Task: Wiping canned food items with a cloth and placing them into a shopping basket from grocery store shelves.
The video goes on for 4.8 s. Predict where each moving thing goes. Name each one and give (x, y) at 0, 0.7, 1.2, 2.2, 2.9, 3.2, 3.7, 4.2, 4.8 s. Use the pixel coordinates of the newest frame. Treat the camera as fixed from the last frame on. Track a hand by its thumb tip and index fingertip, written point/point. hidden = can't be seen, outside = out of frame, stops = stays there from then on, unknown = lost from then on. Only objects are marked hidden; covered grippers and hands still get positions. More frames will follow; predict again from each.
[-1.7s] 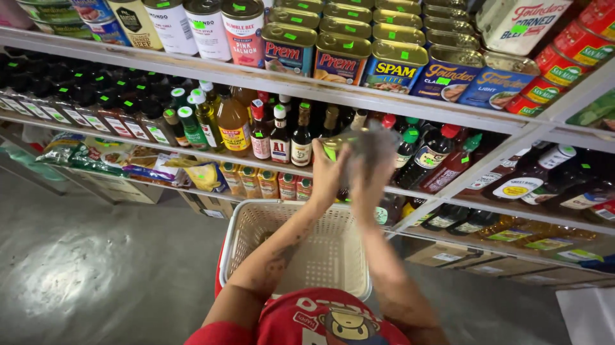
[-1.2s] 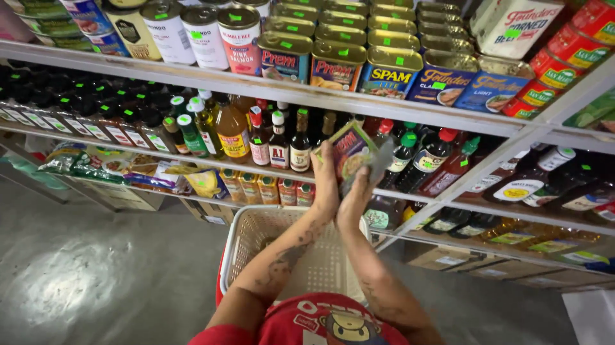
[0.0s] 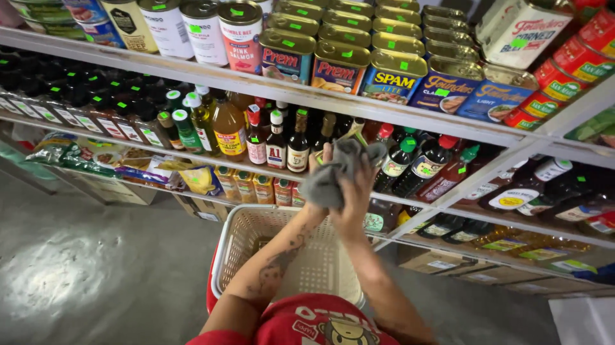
gray cloth: (338, 172) (381, 148) (358, 169) (351, 170) (418, 136) outside outside outside outside
green Prem can: (348, 144) (348, 163) (335, 156) (334, 157) (375, 133) outside outside outside outside
left hand: (330, 139)/(334, 149) (366, 181)/(346, 157) (345, 160)/(328, 146) (332, 159)/(336, 156) (375, 143)/(369, 88) outside outside outside outside
right hand: (337, 183)/(345, 171) (375, 163)/(391, 152) (345, 169)/(375, 152) (340, 185)/(352, 169) (380, 153)/(423, 116) outside outside outside outside

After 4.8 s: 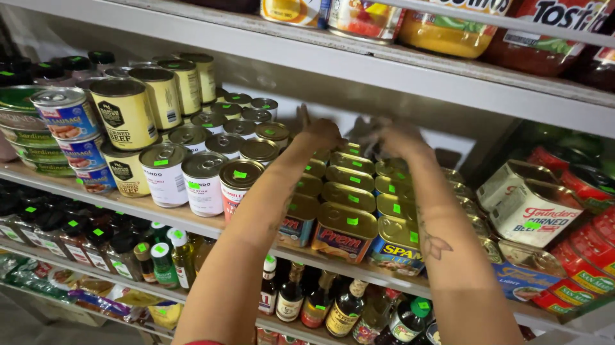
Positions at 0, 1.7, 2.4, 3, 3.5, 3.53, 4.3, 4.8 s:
gray cloth: (370, 134) outside outside (316, 295) (270, 289) (284, 285) (321, 287) (292, 295)
green Prem can: hidden outside outside (283, 294) (254, 308) (259, 311) (287, 318) (260, 320)
left hand: (343, 141)/(335, 147) outside outside (286, 317)/(261, 282) (263, 303)/(261, 286) (260, 300)/(261, 285) (270, 299)/(271, 310) (241, 307)/(243, 317)
right hand: (377, 145)/(372, 137) outside outside (305, 288)/(315, 285) (277, 302)/(291, 276) (284, 297)/(304, 281) (311, 288)/(325, 288) (281, 293)/(293, 285)

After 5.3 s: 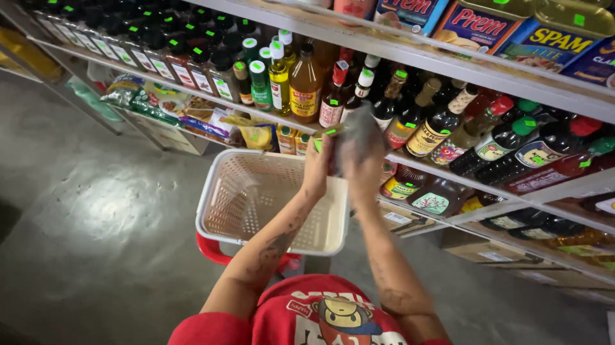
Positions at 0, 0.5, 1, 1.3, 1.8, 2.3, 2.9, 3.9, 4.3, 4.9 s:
gray cloth: (356, 139) (364, 138) (344, 118) (316, 125) (347, 119) (415, 106) (403, 71) (402, 120) (405, 91) (369, 89)
green Prem can: (332, 149) (332, 120) (338, 141) (326, 101) (331, 120) (365, 101) (358, 96) (368, 85) (364, 99) (341, 106)
left hand: (329, 140)/(331, 143) (334, 123)/(307, 102) (352, 168)/(340, 110) (309, 97)/(329, 101) (303, 95)/(336, 94) (361, 124)/(340, 75) (365, 117)/(346, 88) (371, 100)/(334, 59) (372, 141)/(362, 76) (346, 91)/(356, 93)
right hand: (343, 148)/(360, 129) (352, 131)/(363, 127) (359, 132)/(347, 101) (315, 123)/(342, 91) (343, 119)/(359, 101) (394, 105)/(399, 110) (389, 75)/(402, 70) (370, 124)/(394, 117) (388, 103)/(398, 99) (362, 86)/(376, 62)

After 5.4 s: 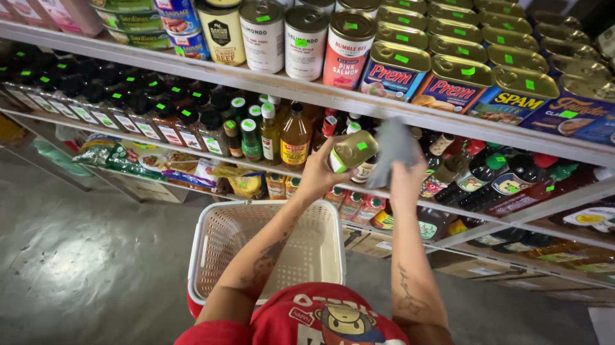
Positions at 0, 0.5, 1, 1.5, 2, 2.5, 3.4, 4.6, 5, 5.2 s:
gray cloth: (394, 149) (350, 162) (386, 149) (376, 138) (395, 168) (427, 160) outside hidden hidden hidden
green Prem can: (353, 152) (342, 139) (349, 160) (348, 158) (358, 163) (373, 130) outside outside outside outside
left hand: (361, 179)/(347, 139) (339, 142)/(339, 141) (342, 156)/(346, 156) (360, 174)/(349, 145) (356, 149)/(346, 146) (378, 119)/(369, 80) outside outside outside outside
right hand: (383, 150)/(401, 133) (334, 170)/(345, 146) (371, 156)/(378, 146) (374, 133)/(380, 135) (390, 164)/(384, 149) (421, 145)/(421, 116) outside outside outside outside

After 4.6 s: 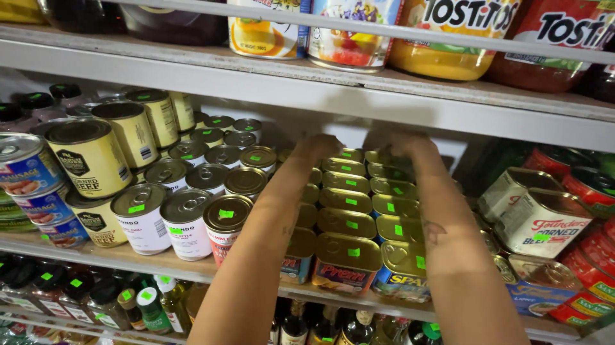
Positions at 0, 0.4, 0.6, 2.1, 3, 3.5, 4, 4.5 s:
gray cloth: hidden hidden hidden (402, 208) (411, 240) (421, 280) hidden hidden
green Prem can: (346, 155) (348, 154) (343, 171) stops
left hand: (349, 142)/(339, 147) (360, 157)/(339, 161) (362, 158)/(344, 162) (347, 194)/(330, 194) (356, 225)/(334, 216) (357, 267)/(325, 259) (268, 260)/(274, 252) (262, 271)/(268, 275)
right hand: (388, 154)/(389, 145) (400, 160)/(388, 152) (397, 160)/(387, 154) (384, 197)/(368, 201) (405, 229)/(372, 234) (396, 259)/(372, 260) (319, 280)/(310, 250) (314, 298)/(308, 282)

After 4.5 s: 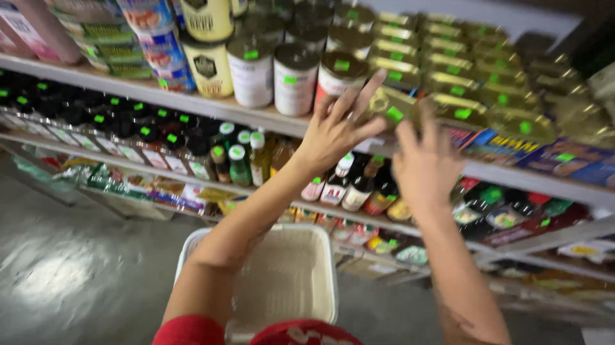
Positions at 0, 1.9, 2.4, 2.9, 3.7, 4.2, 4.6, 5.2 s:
gray cloth: hidden (435, 125) (430, 114) (430, 113) (334, 285) (289, 329) (323, 266) (389, 147)
blue Prem can: (389, 115) (268, 265) stops
blue Prem can: (394, 77) (406, 100) (399, 90) (392, 87) (302, 265) (274, 314) (273, 275) (273, 275)
left hand: (372, 112)/(380, 116) (396, 65)/(395, 56) (389, 60)/(386, 65) (390, 62)/(385, 65) (300, 277)/(309, 242) (267, 309)/(278, 295) (329, 221)/(325, 215) (379, 43)/(374, 46)
right hand: (404, 148)/(408, 130) (421, 101)/(433, 98) (399, 110)/(423, 85) (402, 103)/(403, 77) (311, 278)/(315, 248) (286, 315)/(279, 304) (358, 235)/(350, 231) (399, 82)/(411, 57)

